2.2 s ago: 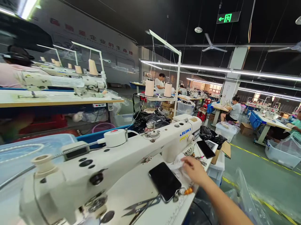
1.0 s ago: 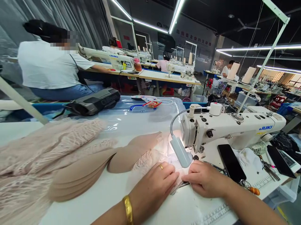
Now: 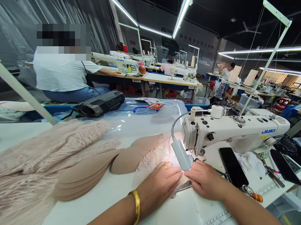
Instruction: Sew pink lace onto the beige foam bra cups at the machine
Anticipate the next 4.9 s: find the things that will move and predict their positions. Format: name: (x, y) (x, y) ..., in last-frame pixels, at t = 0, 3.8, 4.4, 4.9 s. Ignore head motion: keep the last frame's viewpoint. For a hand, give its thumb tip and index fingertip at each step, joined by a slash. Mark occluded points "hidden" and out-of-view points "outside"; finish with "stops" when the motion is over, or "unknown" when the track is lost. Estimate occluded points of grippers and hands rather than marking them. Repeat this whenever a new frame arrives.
beige foam bra cup with pink lace: (159, 162) outside outside outside
left hand: (178, 179)/(181, 182) outside/(162, 222) outside/(163, 206) (160, 216)/(166, 201)
right hand: (193, 179)/(189, 183) outside/(187, 189) (192, 216)/(188, 184) outside/(190, 185)

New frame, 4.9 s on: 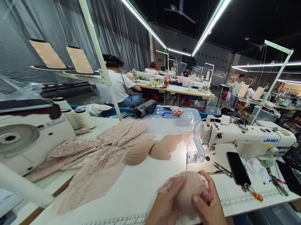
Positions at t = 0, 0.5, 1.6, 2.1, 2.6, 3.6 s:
beige foam bra cup with pink lace: (186, 194) (199, 184) (204, 183) (202, 181) (197, 173) (195, 164)
left hand: (186, 175)/(187, 173) (189, 201)/(189, 195) (194, 190)/(195, 188) (190, 184)/(193, 186) (186, 171)/(187, 174) (191, 165)/(192, 168)
right hand: (195, 198)/(201, 171) (199, 175)/(194, 180) (205, 165)/(201, 168) (208, 165)/(201, 168) (209, 168)/(209, 172) (212, 157)/(206, 156)

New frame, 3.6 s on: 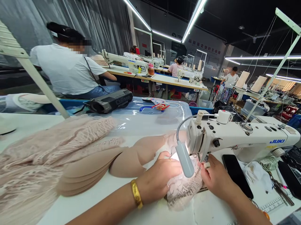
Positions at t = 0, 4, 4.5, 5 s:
beige foam bra cup with pink lace: (182, 180) (181, 174) (182, 174) (179, 172)

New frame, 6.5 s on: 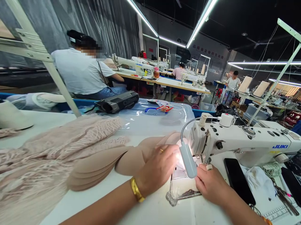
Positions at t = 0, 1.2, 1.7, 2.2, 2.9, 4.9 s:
beige foam bra cup with pink lace: (175, 159) (166, 164) (167, 161) (178, 149) stops
left hand: (171, 159)/(177, 160) (183, 171)/(184, 176) (180, 182)/(180, 189) outside (190, 144)/(196, 140) (182, 203)/(201, 206)
right hand: (199, 176)/(198, 181) (198, 176)/(196, 180) (196, 180)/(190, 180) (177, 221)/outside unknown

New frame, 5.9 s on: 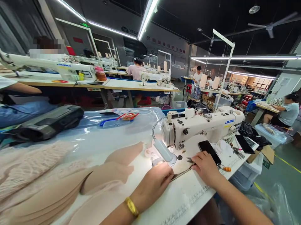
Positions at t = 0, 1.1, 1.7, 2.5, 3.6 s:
small metal scissors: (193, 162) (188, 156) (195, 158) stops
left hand: (170, 172)/(169, 182) (160, 164)/(159, 169) (163, 162)/(164, 168) (163, 161)/(164, 168) (164, 161)/(168, 166)
right hand: (193, 165)/(191, 163) (185, 157)/(185, 153) (169, 160)/(172, 163) (167, 160)/(172, 163) (165, 164)/(174, 164)

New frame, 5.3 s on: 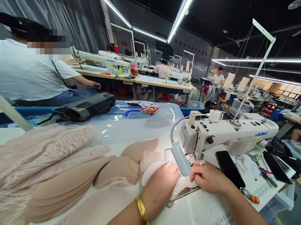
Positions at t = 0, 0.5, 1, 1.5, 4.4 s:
beige foam bra cup with loose pink lace: (107, 204) (107, 204) (140, 202) (151, 179) hidden
right hand: (198, 177)/(193, 183) (198, 172)/(193, 178) (197, 172)/(193, 176) (197, 172)/(191, 175) (204, 170)/(199, 172)

